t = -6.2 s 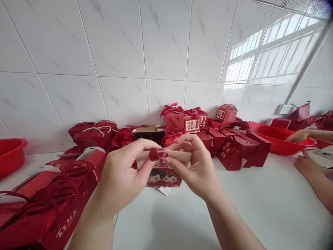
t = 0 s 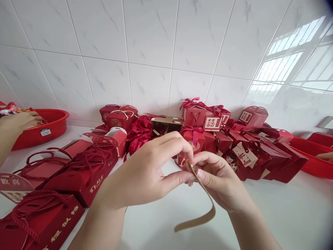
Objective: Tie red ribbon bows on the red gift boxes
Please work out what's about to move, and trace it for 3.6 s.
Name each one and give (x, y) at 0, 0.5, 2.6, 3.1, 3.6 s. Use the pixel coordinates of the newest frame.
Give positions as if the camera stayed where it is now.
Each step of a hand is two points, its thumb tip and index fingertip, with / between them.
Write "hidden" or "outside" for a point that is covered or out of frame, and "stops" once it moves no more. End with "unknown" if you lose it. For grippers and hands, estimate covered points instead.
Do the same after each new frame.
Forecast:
tan strap: (211, 206) (196, 201) hidden hidden hidden
red gift box with red rope handle: (43, 224) (43, 224) (43, 224) outside (187, 224)
left hand: (192, 172)/(193, 164) (193, 161)/(194, 165) unknown

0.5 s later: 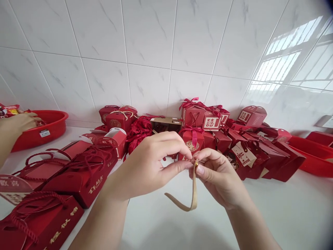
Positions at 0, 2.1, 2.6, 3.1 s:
red gift box with red rope handle: (43, 224) (43, 224) outside (168, 212)

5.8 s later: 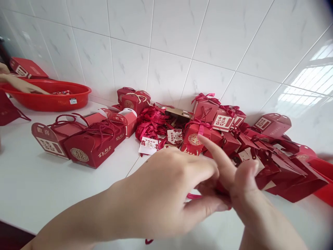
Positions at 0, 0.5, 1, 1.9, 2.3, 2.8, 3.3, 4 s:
red gift box with red rope handle: hidden (172, 168) (172, 168) (166, 194) (166, 195) (165, 195) (163, 196) (164, 192)
red satin ribbon: (200, 197) (208, 204) (178, 180) (199, 203) (199, 204) (199, 204) (211, 222) (185, 182)
right hand: (254, 155)/(200, 138) (190, 172)/(165, 144) (185, 182)/(172, 145) (190, 183)/(206, 201) (191, 181)/(205, 196) (191, 180)/(208, 196) (186, 185)/(196, 197) (181, 164)/(182, 168)

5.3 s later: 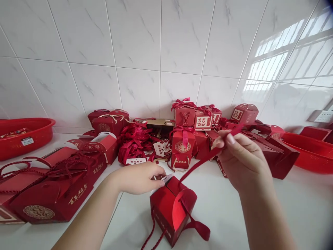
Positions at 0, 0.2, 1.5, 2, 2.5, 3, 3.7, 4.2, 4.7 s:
red gift box with red rope handle: (173, 210) (173, 210) (178, 218) stops
red satin ribbon: (193, 170) (184, 184) (160, 173) (184, 201) (195, 217) (186, 207) (184, 208) (184, 204) (191, 220)
left hand: (164, 182)/(164, 185) (163, 181)/(168, 182) (143, 136)/(140, 140) (167, 184)/(169, 178) (164, 226)/(154, 228) (138, 210)/(134, 221) (135, 247)/(138, 248) (138, 193)/(149, 188) (135, 165)/(143, 158)
right hand: (222, 138)/(218, 140) (184, 160)/(182, 159) (185, 167)/(186, 169) (192, 220)/(195, 227) (222, 233)/(215, 233) (242, 227)/(232, 226) outside/(206, 247) (234, 223)/(226, 220) (254, 196)/(245, 191)

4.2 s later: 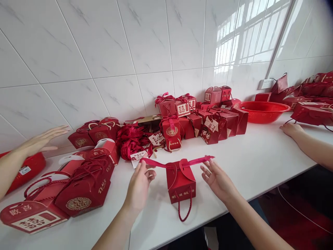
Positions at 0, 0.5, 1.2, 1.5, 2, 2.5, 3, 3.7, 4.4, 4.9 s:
red satin ribbon: (180, 165) (181, 162) (176, 155) (176, 154) (175, 145) (176, 147) (179, 168) (178, 174) (181, 171) (181, 172)
left hand: (147, 163)/(153, 161) (142, 139)/(145, 136) (162, 123)/(163, 120) (167, 125)/(166, 122) (171, 143)/(167, 134) (163, 144)/(155, 122) (141, 184)/(143, 179) (166, 177)/(162, 189) (177, 177)/(182, 177) (176, 177)/(187, 173)
right hand: (208, 161)/(205, 162) (204, 135)/(203, 137) (180, 121)/(180, 126) (179, 122)/(180, 124) (175, 143)/(170, 147) (191, 143)/(181, 142) (216, 159)/(212, 155) (196, 166)/(202, 170) (182, 170)/(187, 176) (185, 178)/(187, 176)

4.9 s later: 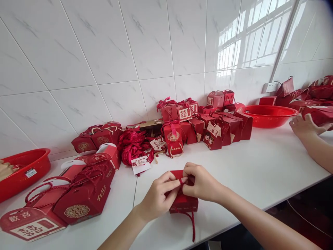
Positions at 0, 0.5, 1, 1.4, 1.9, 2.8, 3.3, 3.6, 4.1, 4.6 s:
red satin ribbon: (182, 181) (181, 182) (182, 181) (181, 181) (177, 181) (177, 181) (176, 184) (178, 184) (173, 182) (172, 184)
left hand: (177, 187)/(189, 183) (176, 183)/(183, 184) (174, 184)/(184, 178) (175, 182)/(180, 184) (165, 177)/(165, 182) (171, 174)/(165, 181) (168, 175)/(161, 183) (170, 175)/(164, 179) (171, 192)/(164, 191) (164, 186)/(162, 193)
right hand: (186, 188)/(189, 186) (186, 185)/(189, 185) (186, 186)/(188, 188) (185, 188)/(184, 190) (191, 185)/(194, 186) (194, 188)/(197, 193) (196, 190)/(201, 199) (195, 191)/(203, 198) (179, 184)/(175, 183) (179, 187)/(176, 189)

